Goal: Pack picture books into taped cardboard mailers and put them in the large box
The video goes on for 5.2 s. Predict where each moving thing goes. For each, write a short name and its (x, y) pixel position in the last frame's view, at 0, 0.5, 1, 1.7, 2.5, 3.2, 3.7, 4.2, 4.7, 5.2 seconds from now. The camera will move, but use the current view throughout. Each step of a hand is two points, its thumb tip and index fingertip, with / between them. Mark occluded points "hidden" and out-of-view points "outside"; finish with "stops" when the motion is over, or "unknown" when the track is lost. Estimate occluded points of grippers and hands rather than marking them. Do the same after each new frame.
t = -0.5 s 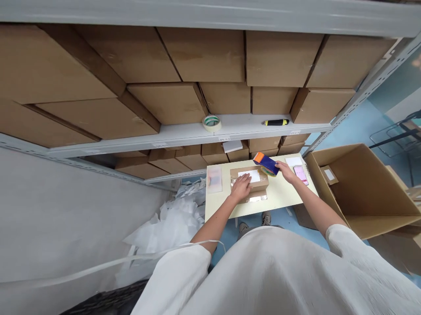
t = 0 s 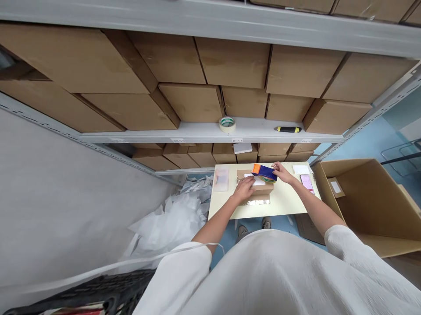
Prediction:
blue and orange tape dispenser: (264, 172) (269, 173) (270, 174) (261, 174) (262, 174) (260, 174) (260, 174) (276, 176) (293, 176) (283, 177)
left hand: (254, 189)/(257, 181) (253, 186)/(257, 180) (259, 172)/(255, 168) (247, 173)/(239, 168) (233, 177)/(227, 174) (236, 180)/(232, 179) (248, 187)/(247, 172) stops
right hand: (273, 172)/(272, 169) (275, 182)/(278, 173) (277, 182)/(279, 174) (269, 182)/(270, 172) (269, 180)/(272, 171) (268, 179)/(271, 171) (267, 180)/(269, 172) (285, 182)/(286, 175) (301, 181)/(300, 176) (290, 180)/(284, 175)

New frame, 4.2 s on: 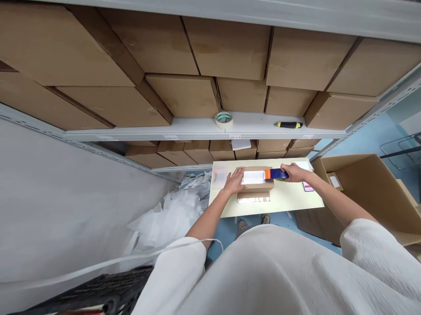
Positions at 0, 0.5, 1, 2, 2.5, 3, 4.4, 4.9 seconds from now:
blue and orange tape dispenser: (276, 174) (292, 174) (282, 175) (287, 177) (288, 181) stops
left hand: (246, 187)/(245, 169) (246, 185)/(244, 168) (246, 186)/(246, 168) (247, 186)/(246, 169) (244, 177)/(238, 165) (244, 176)/(240, 166) (240, 171)/(235, 168) (235, 175)/(235, 177)
right hand: (285, 180)/(286, 173) (301, 178)/(300, 174) (290, 177)/(284, 173) (288, 186)/(284, 179) (276, 175)/(277, 172) (271, 179)/(272, 168) (276, 175)/(278, 168) (281, 174)/(276, 175)

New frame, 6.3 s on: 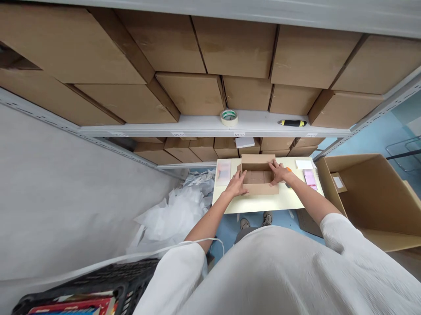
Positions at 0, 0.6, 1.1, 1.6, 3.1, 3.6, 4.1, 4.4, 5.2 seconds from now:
small pink picture book: (224, 172) (224, 172) (225, 172) (226, 172) (259, 177) (259, 178) (259, 178) (259, 178) hidden
left hand: (248, 193)/(246, 171) (220, 175)/(220, 173) (223, 177)/(217, 175) (224, 177)/(221, 175) (249, 168)/(252, 165) (227, 167)/(228, 165) (235, 184)/(242, 174) (243, 188)/(244, 177) (248, 179)/(252, 173)
right hand: (270, 187)/(266, 163) (271, 186)/(267, 163) (272, 186)/(267, 162) (271, 186)/(267, 163) (271, 185)/(269, 161) (286, 167)/(285, 164) unknown

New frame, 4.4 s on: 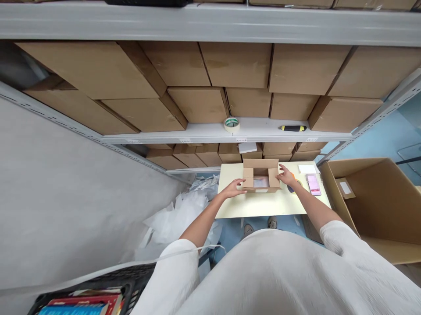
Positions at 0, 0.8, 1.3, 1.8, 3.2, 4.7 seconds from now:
blue and orange tape dispenser: (292, 186) (292, 186) (292, 180) (292, 179) (267, 168) (266, 170)
left hand: (245, 192)/(246, 181) (250, 183)/(254, 177) (254, 187)/(256, 178) (254, 186)/(255, 177) (251, 181)/(253, 175) (235, 174)/(228, 170)
right hand: (276, 176)/(278, 165) (276, 176)/(274, 171) (288, 184)/(291, 184) (291, 186)/(291, 181) (276, 176)/(276, 168) (277, 176)/(274, 168)

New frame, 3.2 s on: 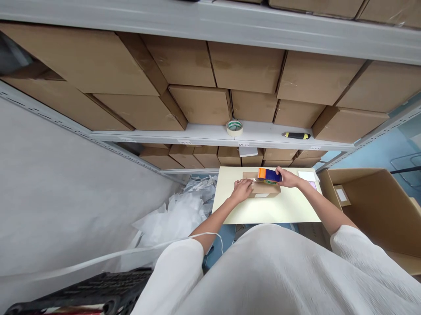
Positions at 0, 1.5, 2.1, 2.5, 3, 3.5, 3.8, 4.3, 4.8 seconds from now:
blue and orange tape dispenser: (270, 176) (267, 178) (259, 177) (259, 177) (263, 177) (299, 180) (299, 181) (288, 180) (287, 185)
left hand: (252, 188)/(254, 182) (235, 179)/(228, 175) (240, 184)/(236, 180) (241, 183)/(241, 179) (250, 188)/(251, 174) stops
right hand: (278, 184)/(278, 176) (279, 184)/(277, 176) (274, 183)/(271, 176) (274, 184)/(270, 176) (273, 182)/(268, 175) (307, 186)/(304, 180) (307, 185)/(304, 180) (296, 184)/(290, 177) (294, 190)/(289, 184)

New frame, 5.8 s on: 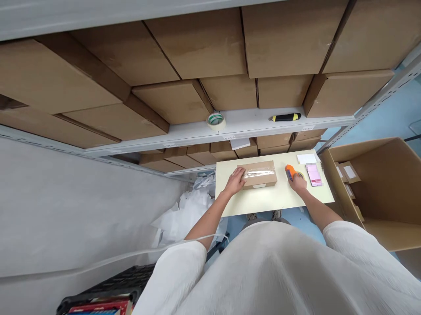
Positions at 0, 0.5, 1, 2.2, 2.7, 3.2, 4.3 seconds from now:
blue and orange tape dispenser: (291, 173) (292, 177) (292, 177) (298, 174) (301, 173) (302, 173) (295, 170)
white label sheet: (306, 158) (306, 158) (306, 158) (306, 158) (306, 158) (306, 155) (312, 151)
left hand: (245, 181)/(246, 169) (253, 184)/(254, 171) (249, 186)/(246, 172) (295, 172)/(295, 166) (301, 169)/(300, 165) (304, 168)/(303, 163) (309, 156)/(308, 150)
right hand: (291, 179)/(292, 177) (258, 181)/(256, 171) (265, 182)/(268, 170) (313, 171)/(312, 166) (309, 165)/(308, 159) (313, 159)/(310, 157) (314, 154)/(310, 152)

